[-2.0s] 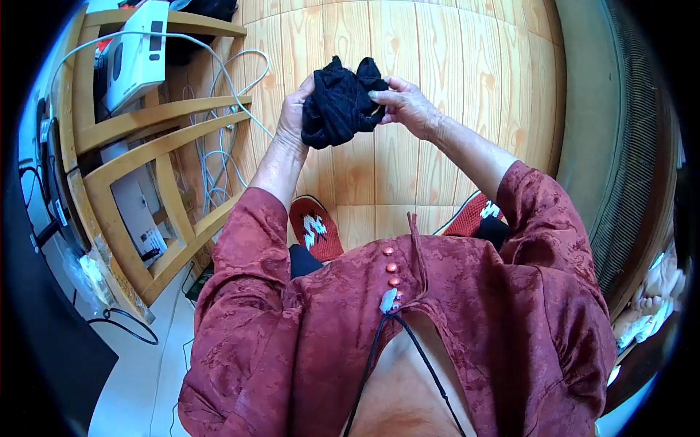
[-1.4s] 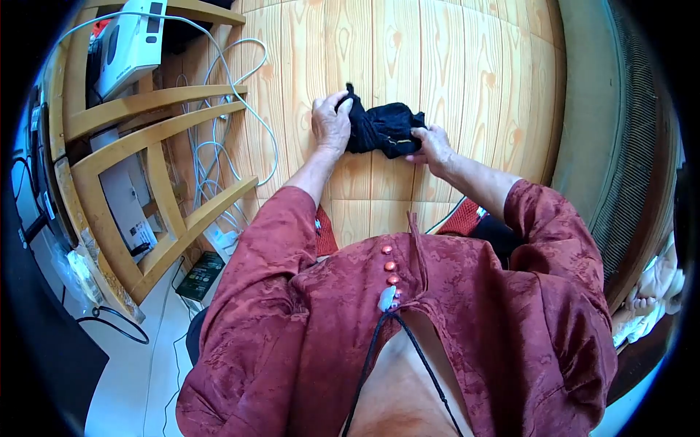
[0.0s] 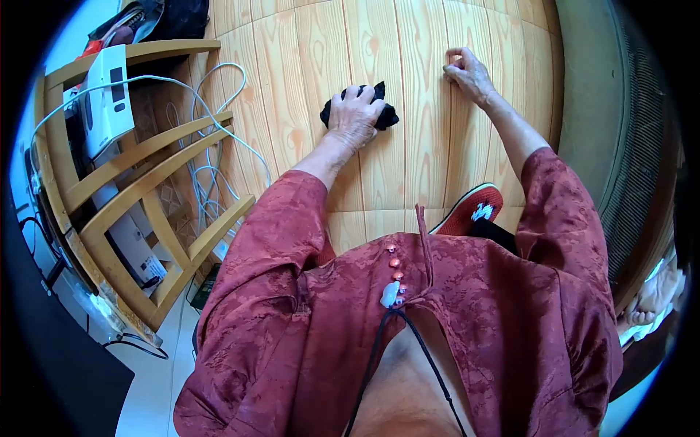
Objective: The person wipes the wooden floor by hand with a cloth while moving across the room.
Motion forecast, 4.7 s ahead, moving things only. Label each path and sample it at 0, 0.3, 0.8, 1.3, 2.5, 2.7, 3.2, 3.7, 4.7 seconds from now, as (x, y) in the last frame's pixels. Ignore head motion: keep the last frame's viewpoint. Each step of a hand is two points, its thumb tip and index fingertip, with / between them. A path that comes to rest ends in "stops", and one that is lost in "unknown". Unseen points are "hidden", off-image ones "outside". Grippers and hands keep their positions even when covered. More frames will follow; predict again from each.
black cloth: (360, 108) (316, 92) (325, 119) (367, 127) (353, 132) (383, 91) (391, 164) (370, 117) (316, 16)
left hand: (373, 124)/(380, 105) (331, 90)/(324, 78) (342, 124)/(337, 102) (379, 152)/(390, 114) (316, 103)/(357, 102) (319, 101)/(308, 83) (318, 144)/(271, 102) unknown
right hand: (445, 66)/(447, 55) (443, 63)/(449, 52) (428, 73)/(440, 61) (434, 68)/(441, 59) (335, 144)/(342, 102) (370, 101)/(366, 76) (385, 174)/(370, 168) unknown

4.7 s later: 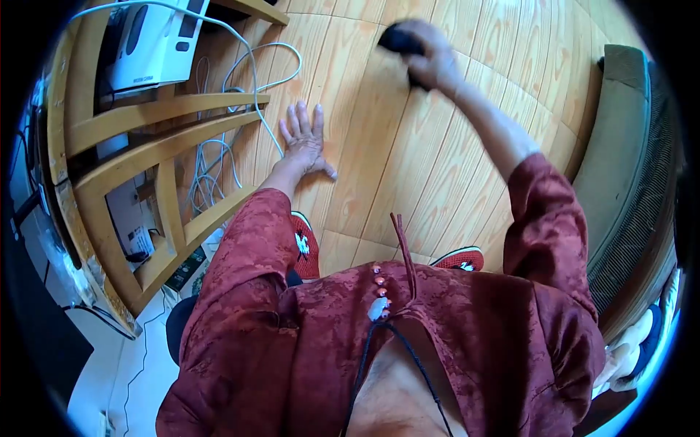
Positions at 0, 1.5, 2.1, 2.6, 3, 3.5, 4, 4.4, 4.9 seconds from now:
black cloth: (407, 49) (437, 29) (395, 6) (468, 171) (500, 85) (523, 107) (522, 107) (541, 129) (524, 214)
left hand: (333, 177)/(315, 106) (333, 176)/(314, 104) (333, 177)/(313, 105) (333, 176)/(314, 106) (411, 142)/(387, 79) (460, 112)/(411, 56) (457, 113)/(408, 56) (461, 93)/(424, 46) (408, 10)/outside
right hand: (407, 56)/(397, 29) (424, 35)/(427, 13) (397, 15)/outside (469, 178)/(459, 157) (497, 94)/(502, 68) (511, 111)/(514, 91) (513, 113)/(513, 93) (539, 127)/(552, 116) (546, 197)/(534, 208)

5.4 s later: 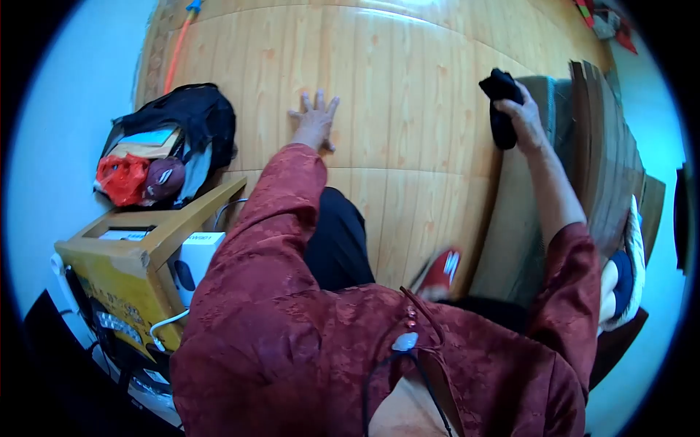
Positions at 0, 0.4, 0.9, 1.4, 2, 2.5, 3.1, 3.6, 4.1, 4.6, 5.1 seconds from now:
black cloth: (502, 104) (485, 166) (455, 96) (445, 65) (397, 63) (364, 112) (308, 219) (293, 152) (248, 204) (224, 185) (240, 193)
left hand: (329, 149)/(336, 98) (321, 149)/(335, 99) (322, 149)/(335, 98) (321, 147)/(335, 96) (344, 138)/(335, 98) (337, 121)/(364, 100) (313, 212)/(304, 207) (312, 145)/(287, 158) (266, 201)/(241, 215) (227, 199)/(207, 216) (203, 205)/(188, 222)
right hand: (497, 102)/(500, 86) (485, 160)/(487, 153) (446, 93)/(456, 88) (448, 58)/(450, 43) (391, 56)/(386, 41) (359, 113)/(336, 91) (338, 152)/(320, 136) (371, 77)/(348, 64) stops

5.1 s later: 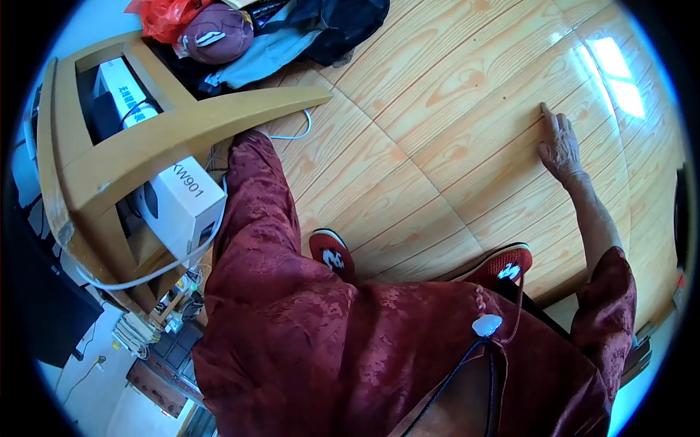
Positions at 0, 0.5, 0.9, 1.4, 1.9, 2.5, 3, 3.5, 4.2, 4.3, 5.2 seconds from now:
black cloth: (313, 104) (322, 131) (270, 107) (415, 171) (324, 199) (374, 187) (417, 147) (355, 203) (454, 114) (430, 118) (453, 90)
left hand: (265, 79)/(236, 83) (336, 152)/(303, 127) (294, 105)/(268, 103) (408, 200)/(398, 164) (348, 210)/(316, 197) (379, 217)/(358, 182) (435, 173)/(411, 152) (364, 219)/(342, 195) (457, 135)/(426, 95) (439, 146)/(406, 105) (456, 109)/(425, 73)

